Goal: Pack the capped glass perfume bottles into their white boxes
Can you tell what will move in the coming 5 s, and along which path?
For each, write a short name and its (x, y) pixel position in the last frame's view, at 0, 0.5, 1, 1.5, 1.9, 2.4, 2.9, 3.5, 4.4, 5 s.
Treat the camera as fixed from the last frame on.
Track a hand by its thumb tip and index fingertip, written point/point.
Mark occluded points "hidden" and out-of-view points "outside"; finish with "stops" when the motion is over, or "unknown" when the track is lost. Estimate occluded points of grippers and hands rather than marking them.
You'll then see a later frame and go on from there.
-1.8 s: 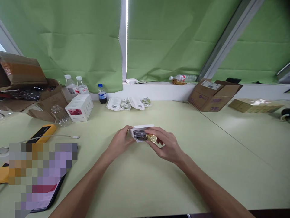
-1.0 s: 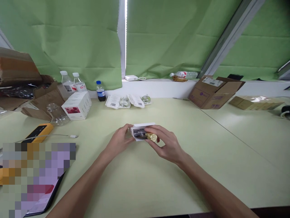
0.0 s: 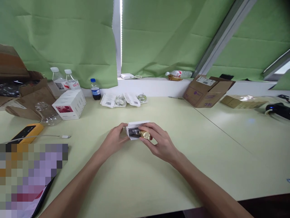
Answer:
left hand: (132, 135)/(132, 130) (132, 136)/(132, 130) (132, 136)/(132, 130) (132, 135)/(133, 129) (132, 136)/(133, 129) (132, 136)/(134, 129) (132, 135)/(134, 127) (133, 135)/(135, 124) stops
right hand: (143, 139)/(139, 128) (144, 139)/(141, 130) (143, 138)/(140, 132) (141, 140)/(139, 132) (143, 137)/(139, 132) (142, 137)/(139, 131) (144, 134)/(140, 128) (143, 133)/(139, 128) stops

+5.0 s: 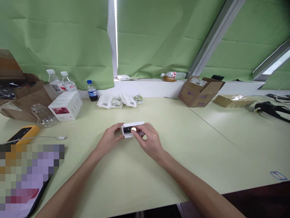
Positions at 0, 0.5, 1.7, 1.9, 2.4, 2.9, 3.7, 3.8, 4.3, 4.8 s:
glass perfume bottle with gold cap: (132, 130) (132, 130) (131, 127) (131, 125) (131, 122) (130, 121) hidden hidden hidden hidden
left hand: (127, 134)/(130, 125) (126, 135)/(129, 126) (127, 133)/(129, 125) (128, 132)/(128, 126) (127, 130)/(129, 127) (126, 127)/(126, 120) (128, 123)/(128, 123) (128, 123)/(128, 123) (127, 124)/(129, 121) (125, 125)/(128, 121)
right hand: (135, 132)/(134, 131) (134, 133)/(134, 134) (138, 131)/(134, 129) (144, 127)/(140, 122) (138, 130)/(141, 116) (139, 128)/(140, 118) (139, 123)/(136, 126) (139, 123)/(137, 127) (139, 123)/(137, 128) (139, 122)/(133, 126)

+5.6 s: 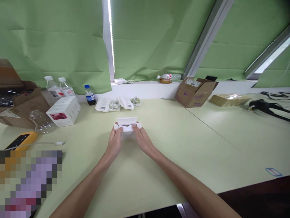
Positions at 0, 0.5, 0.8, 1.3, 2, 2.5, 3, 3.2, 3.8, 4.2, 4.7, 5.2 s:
left hand: (122, 128)/(123, 124) (125, 126)/(126, 124) (124, 126)/(126, 124) (117, 123)/(124, 122) (121, 125)/(125, 124) (122, 125)/(126, 124) (122, 125)/(125, 122) (127, 129)/(124, 119) (126, 131)/(127, 122) (128, 131)/(127, 122) stops
right hand: (135, 125)/(128, 126) (133, 125)/(128, 126) (135, 124)/(128, 125) (141, 120)/(130, 126) (136, 123)/(131, 130) (137, 123)/(131, 126) (136, 122)/(131, 125) (132, 129)/(133, 117) (132, 131)/(130, 121) (132, 130)/(129, 120) (130, 132)/(128, 121) (132, 128)/(128, 122)

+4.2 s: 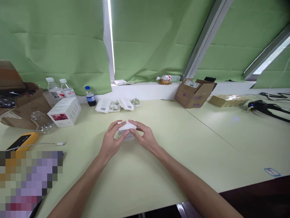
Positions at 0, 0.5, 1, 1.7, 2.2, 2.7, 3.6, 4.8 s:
left hand: (128, 132)/(127, 123) (129, 133)/(128, 124) (129, 132)/(127, 125) (124, 131)/(125, 125) (122, 129)/(124, 123) (122, 127)/(123, 123) (121, 125)/(122, 122) (125, 126)/(125, 126)
right hand: (132, 130)/(129, 121) (130, 133)/(128, 122) (132, 129)/(128, 123) (133, 129)/(132, 124) (135, 129)/(131, 122) (135, 126)/(131, 122) (137, 123)/(132, 121) (134, 125)/(130, 124)

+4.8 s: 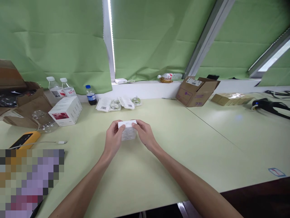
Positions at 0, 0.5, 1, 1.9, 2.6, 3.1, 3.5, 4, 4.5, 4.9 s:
white perfume box with yellow picture: (128, 130) (128, 130) (128, 130) (130, 132) (129, 131) (128, 133) (128, 132) (129, 131) (104, 123) (93, 116)
left hand: (125, 125)/(125, 125) (121, 125)/(126, 122) (125, 125)/(126, 125) (125, 129)/(126, 120) (126, 128)/(123, 124) (125, 125)/(125, 129) (123, 128)/(124, 122) (128, 136)/(131, 123) (101, 127)/(106, 115) (89, 117)/(94, 109)
right hand: (134, 124)/(130, 123) (137, 123)/(129, 124) (134, 124)/(130, 122) (137, 123)/(131, 122) (138, 123)/(132, 125) (134, 125)/(130, 130) (137, 123)/(133, 131) (132, 130)/(127, 131) (131, 136)/(128, 134) (132, 138)/(127, 138)

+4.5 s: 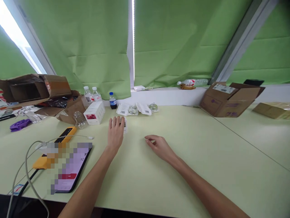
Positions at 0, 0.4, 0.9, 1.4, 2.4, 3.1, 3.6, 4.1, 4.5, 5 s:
white perfume box with yellow picture: (124, 125) (115, 119) (111, 110) (111, 108) (108, 107) stops
left hand: (121, 129)/(126, 119) (112, 120)/(116, 113) (110, 110)/(112, 105) (110, 107)/(111, 102) (132, 119)/(132, 120) (140, 130)/(141, 135) stops
right hand: (148, 140)/(144, 139) (148, 142)/(144, 142) (147, 144)/(142, 144) (146, 146)/(142, 147) (147, 145)/(143, 146) (150, 138)/(148, 137) (159, 125)/(157, 120) (154, 119)/(155, 114) (152, 118)/(152, 112) (151, 118)/(152, 115)

